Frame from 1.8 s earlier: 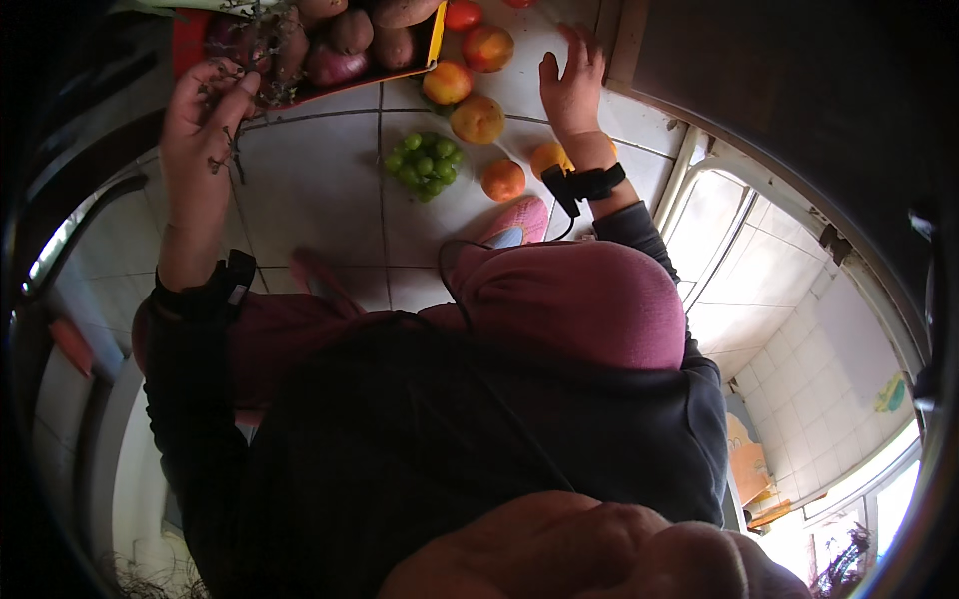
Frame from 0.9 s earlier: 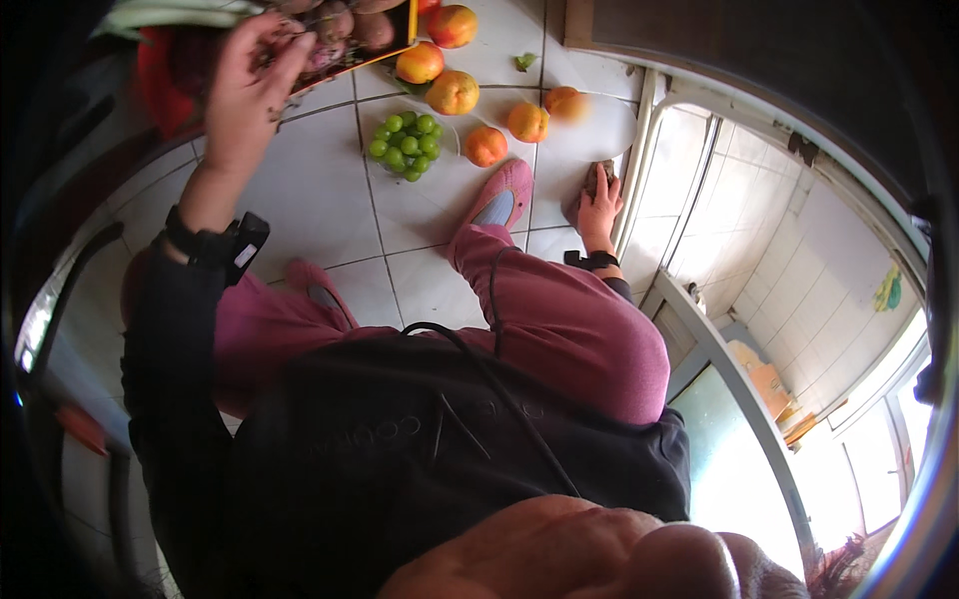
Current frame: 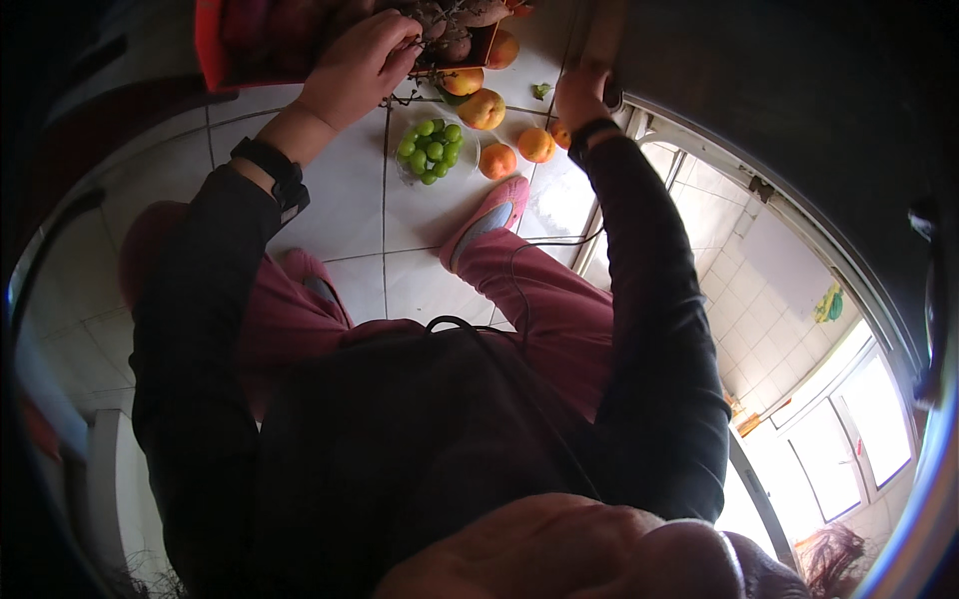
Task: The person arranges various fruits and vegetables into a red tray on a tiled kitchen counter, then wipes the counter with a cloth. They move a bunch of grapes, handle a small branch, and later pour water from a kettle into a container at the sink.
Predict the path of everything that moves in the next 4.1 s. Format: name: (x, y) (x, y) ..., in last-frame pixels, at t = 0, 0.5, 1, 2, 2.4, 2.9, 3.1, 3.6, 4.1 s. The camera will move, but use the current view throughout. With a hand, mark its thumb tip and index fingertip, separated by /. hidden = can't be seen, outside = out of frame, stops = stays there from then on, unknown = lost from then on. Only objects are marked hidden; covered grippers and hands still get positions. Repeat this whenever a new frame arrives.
bare grape stem: (423, 63) (416, 67) (412, 62) (436, 35) (441, 50) (437, 136) (437, 167) (354, 123) (379, 107)
brown cloth: (611, 93) (614, 66) hidden hidden (558, 76) (607, 189) (590, 182) (624, 199) (624, 199)
left hand: (416, 51)/(414, 35) (415, 49)/(414, 33) (417, 54)/(415, 40) (408, 53)/(408, 40) (410, 48)/(408, 35) (452, 124)/(458, 116) (412, 157)/(415, 148) (323, 142)/(337, 126) (319, 129)/(348, 119)
right hand: (568, 92)/(575, 84) (572, 65)/(580, 58) (570, 64)/(578, 57) (556, 53)/(566, 43) (546, 59)/(553, 50) (599, 172)/(600, 158) (589, 175)/(588, 158) (577, 125)/(576, 119) (563, 135)/(585, 113)

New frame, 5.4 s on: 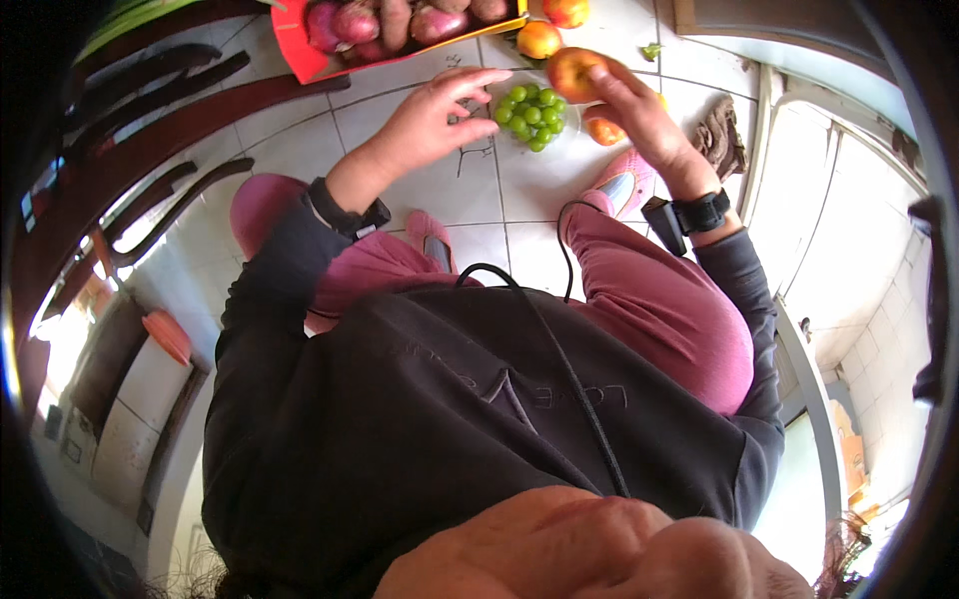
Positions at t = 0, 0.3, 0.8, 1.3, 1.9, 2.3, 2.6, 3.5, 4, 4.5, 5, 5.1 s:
yellow-red peach: (577, 73) (523, 64) (308, 32) (312, 43) (317, 58) stops
yellow-red peach: (648, 106) (648, 106) (643, 104) (613, 88) (462, 46) (282, 27) (285, 14) hidden hidden hidden hidden hidden
orange round fruit: (605, 129) (605, 129) (605, 129) (605, 129) (605, 129) (605, 125) (606, 123) (659, 75) (624, 56) (526, 29) (368, 45) (368, 45)
large yellow peach: (572, 70) (572, 70) (572, 70) (572, 70) (572, 70) (572, 70) (572, 70) (604, 70) (290, 21) (306, 21) (301, 16) (300, 15)
left hand: (480, 129)/(495, 86) (531, 94)/(532, 30) (325, 42)/(294, 19) (386, 45)/outside (468, 74)/(448, 18) (296, 28)/(266, 16) (341, 24)/(331, 3) (607, 89)/(610, 47) (304, 15)/(285, 1) (281, 33)/(260, 17) (287, 39)/(275, 19) (285, 41)/(271, 21)
right hand: (592, 72)/(576, 63) (579, 112)/(551, 74) (637, 121)/(650, 87) (630, 83)/(616, 83) (587, 105)/(588, 78) (604, 139)/(621, 98) (601, 138)/(612, 106) (673, 84)/(661, 77) (640, 64)/(630, 53) (539, 49)/(539, 7) (425, 45)/(423, 23) (481, 24)/(469, 11)

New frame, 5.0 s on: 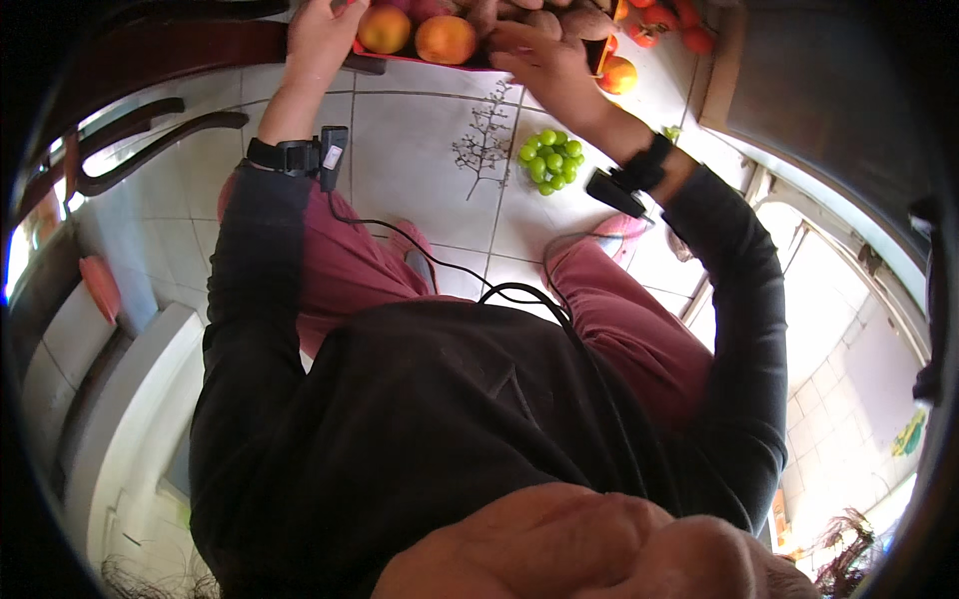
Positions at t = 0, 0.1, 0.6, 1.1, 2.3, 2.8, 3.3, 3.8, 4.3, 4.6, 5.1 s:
large yellow peach: outside outside outside outside outside outside outside outside (369, 27) (388, 32) outside
left hand: outside (355, 1)/outside outside outside outside outside outside outside (383, 29)/(358, 17) (403, 50)/(387, 26) (391, 2)/outside
right hand: (496, 64)/(498, 41) (555, 66)/(547, 48) (636, 54)/(625, 39) outside outside outside outside outside outside outside outside

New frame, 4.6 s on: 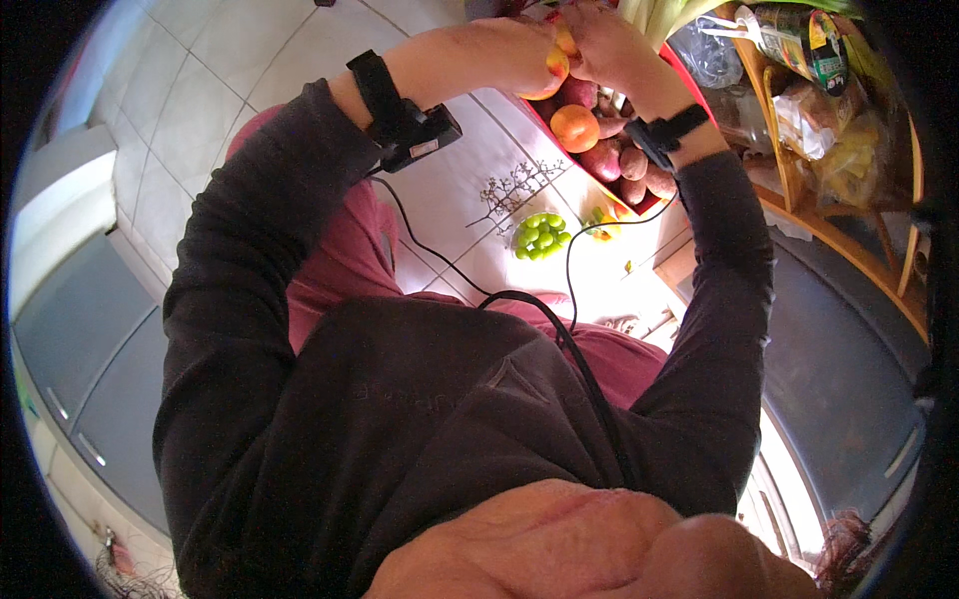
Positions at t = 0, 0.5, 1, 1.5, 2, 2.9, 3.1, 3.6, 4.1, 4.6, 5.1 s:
yellow-red peach: (563, 36) (657, 100) (671, 134) (618, 101) (575, 40) stops
large yellow peach: (548, 70) (570, 36) hidden hidden hidden hidden hidden hidden (587, 15) stops
peach with leaf: (604, 222) (604, 222) (604, 222) (604, 222) (604, 222) (604, 222) (604, 222) (663, 233) (634, 146) (600, 72) (600, 72)
red-blushed peach: (641, 212) (641, 212) (641, 212) hidden hidden (633, 206) (631, 207) (693, 202) (659, 144) (618, 90) (618, 90)
left hand: (542, 91)/(543, 60) (569, 51)/(574, 10) (575, 28)/outside (555, 5)/(566, 5) (548, 20)/(562, 14) (523, 20)/(534, 20) (520, 17)/(537, 19) (525, 43)/(526, 41) (503, 120)/(507, 110) (499, 87)/(500, 84) (494, 90)/(495, 87)
right hand: (583, 59)/(560, 23) (688, 106)/(647, 87) (698, 146)/(672, 115) (648, 100)/(622, 91) (650, 101)/(623, 80) (595, 205)/(638, 192) (604, 207)/(636, 196) (670, 215)/(716, 201) (576, 86)/(560, 55) (690, 229)/(699, 218) (700, 182)/(719, 180)

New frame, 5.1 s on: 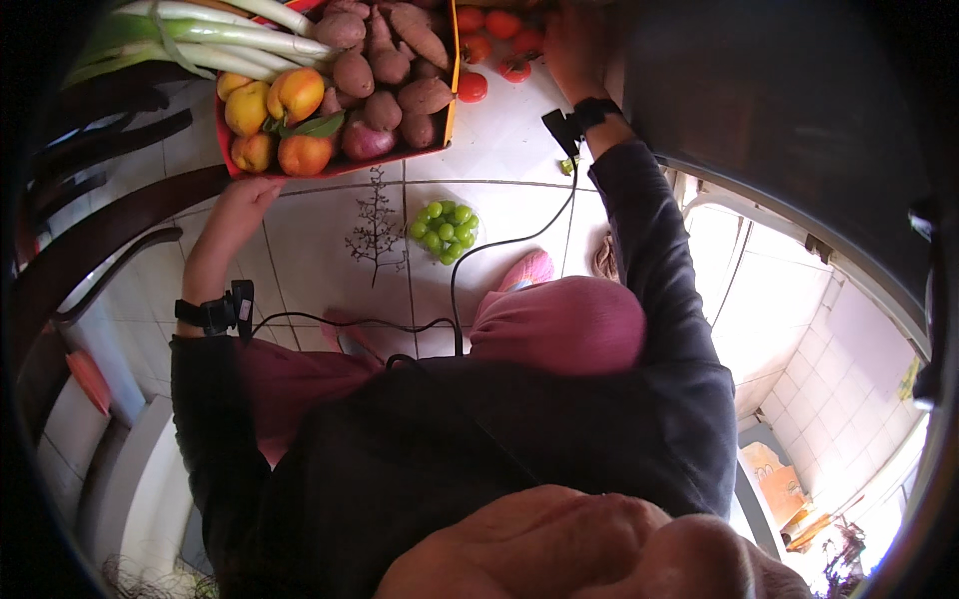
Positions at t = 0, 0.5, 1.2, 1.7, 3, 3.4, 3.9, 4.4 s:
red tomato: hidden hidden hidden hidden (416, 26) (399, 43) (384, 89) (384, 89)
right hand: (544, 19)/outside (542, 44)/(562, 32) (532, 69)/(544, 43) (519, 60)/(529, 36) (430, 35)/outside (375, 18)/outside (525, 15)/outside (536, 13)/outside

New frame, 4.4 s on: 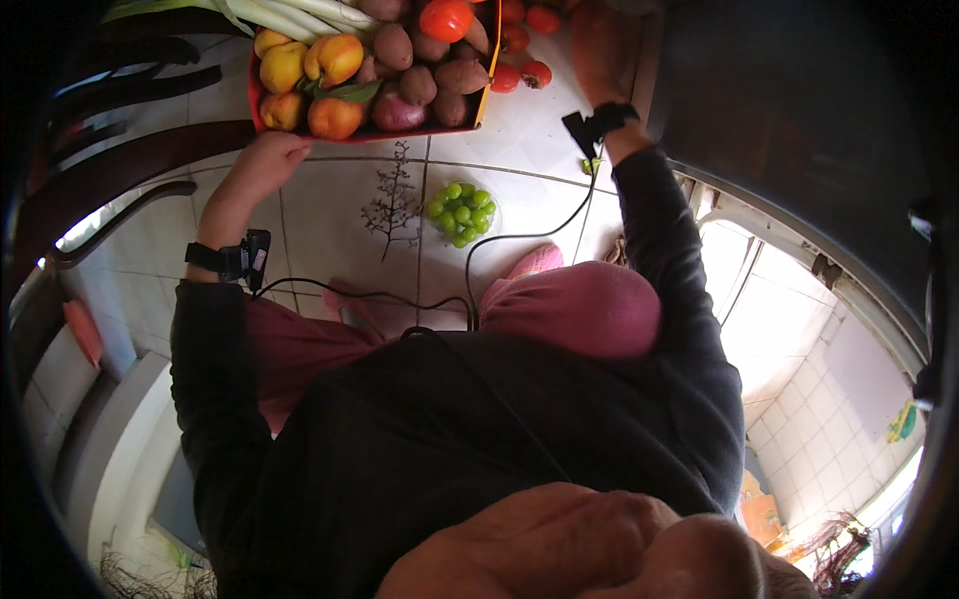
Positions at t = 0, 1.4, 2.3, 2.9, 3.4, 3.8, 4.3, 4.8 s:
red tomato: (503, 78) (503, 78) (516, 70) (511, 63) (445, 25) (375, 45) (364, 95) (369, 97)
red tomato: (535, 75) (535, 75) hidden hidden hidden outside (398, 6) (398, 6)
right hand: (577, 13)/(584, 1) (544, 76)/(554, 46) (513, 86)/(509, 50) (507, 78)/(502, 45) (452, 54)/(429, 1) (391, 57)/(351, 22) (378, 122)/(361, 108) (610, 24)/(641, 10)

